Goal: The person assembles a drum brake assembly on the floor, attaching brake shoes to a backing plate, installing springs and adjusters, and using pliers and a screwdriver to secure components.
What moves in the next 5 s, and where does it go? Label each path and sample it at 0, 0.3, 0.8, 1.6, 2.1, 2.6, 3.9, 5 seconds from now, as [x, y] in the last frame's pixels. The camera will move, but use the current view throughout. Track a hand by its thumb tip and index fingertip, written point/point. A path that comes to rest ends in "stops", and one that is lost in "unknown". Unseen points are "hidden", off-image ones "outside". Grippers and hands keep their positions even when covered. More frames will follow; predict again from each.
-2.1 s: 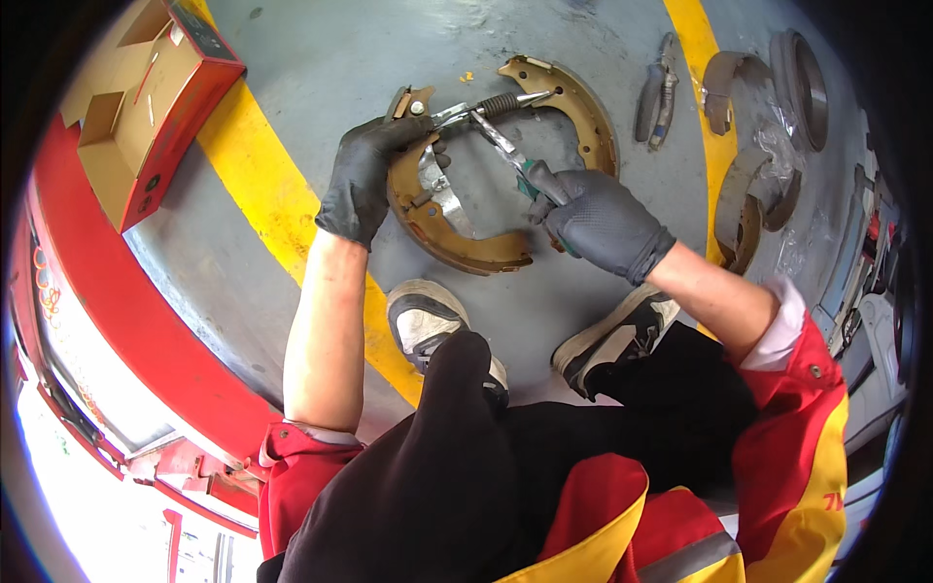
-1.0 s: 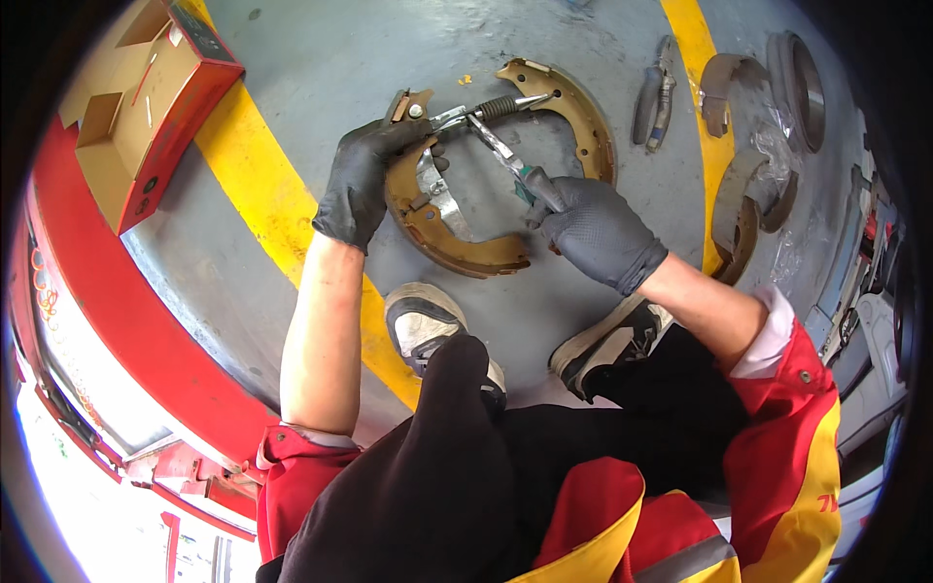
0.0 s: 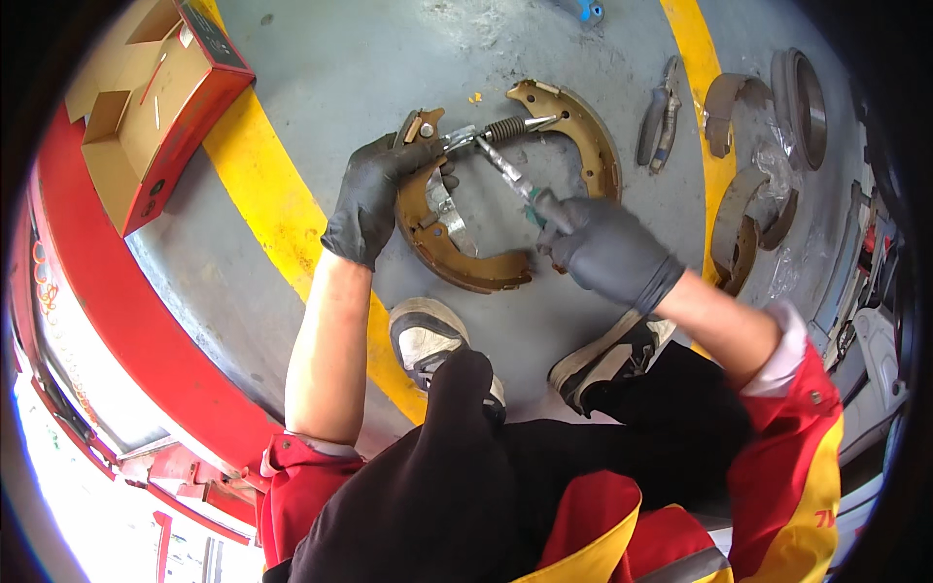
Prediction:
green-handled pliers: [531, 194] [526, 211] [524, 211] [531, 217] [532, 212] [529, 213] [535, 214] [534, 186]
left hand: [426, 145]/[437, 146] [428, 150]/[439, 151] [436, 153]/[437, 159] [440, 162]/[442, 161] [441, 163]/[443, 159] [440, 164]/[442, 157] [441, 168]/[439, 163] [430, 163]/[432, 162]
right hand: [548, 238]/[546, 239] [543, 253]/[534, 245] [542, 255]/[526, 240] [542, 261]/[536, 249] [547, 257]/[533, 238] [540, 250]/[524, 234] [556, 255]/[543, 256] [564, 233]/[561, 238]

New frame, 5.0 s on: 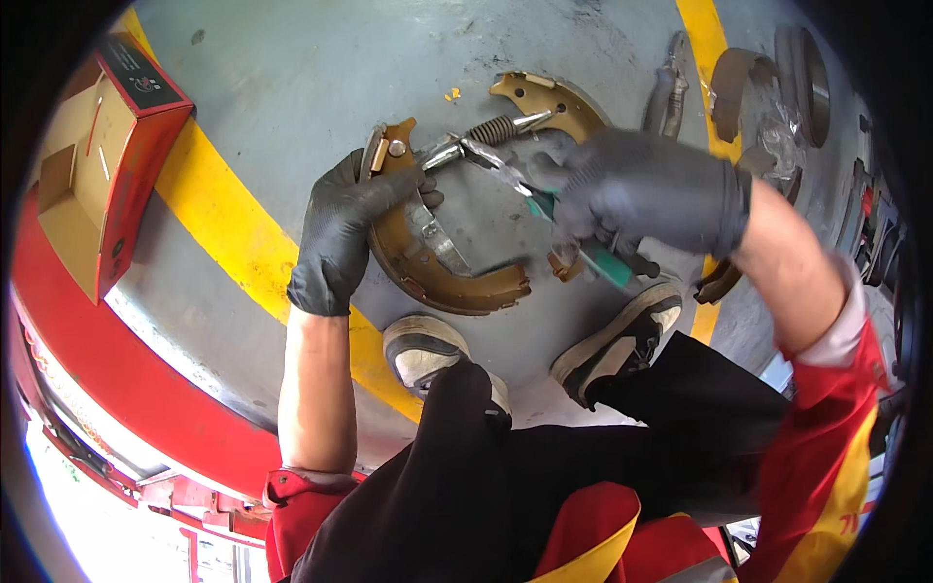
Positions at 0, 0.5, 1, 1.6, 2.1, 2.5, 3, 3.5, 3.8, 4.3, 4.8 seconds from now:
green-handled pliers: [535, 195] [519, 203] [507, 197] [538, 205] [538, 198] [507, 209] [508, 206] [512, 194] [500, 212] [499, 204] [515, 210]
right hand: [570, 250]/[567, 256] [549, 235]/[536, 227] [519, 245]/[516, 230] [543, 222]/[544, 236] [538, 220]/[547, 227] [527, 274]/[508, 259] [520, 265]/[506, 230] [527, 259]/[509, 230] [526, 257]/[527, 261] [534, 241]/[502, 230] [524, 244]/[515, 245]

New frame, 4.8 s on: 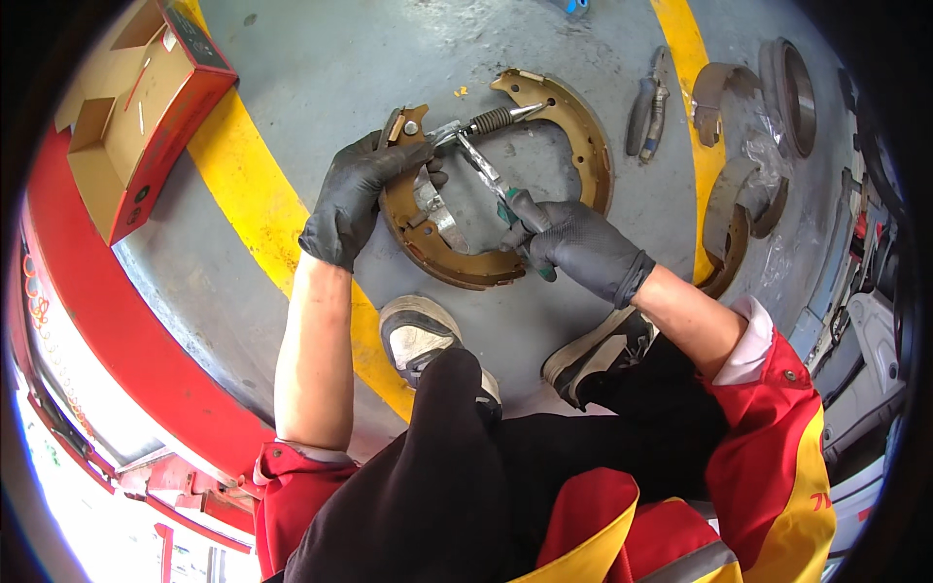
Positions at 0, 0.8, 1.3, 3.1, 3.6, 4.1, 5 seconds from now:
right hand: [517, 227]/[508, 233] [523, 244]/[510, 235] [528, 248]/[510, 235] [526, 239]/[512, 229] [542, 226]/[529, 234] [537, 206]/[535, 218] [523, 231]/[514, 214]

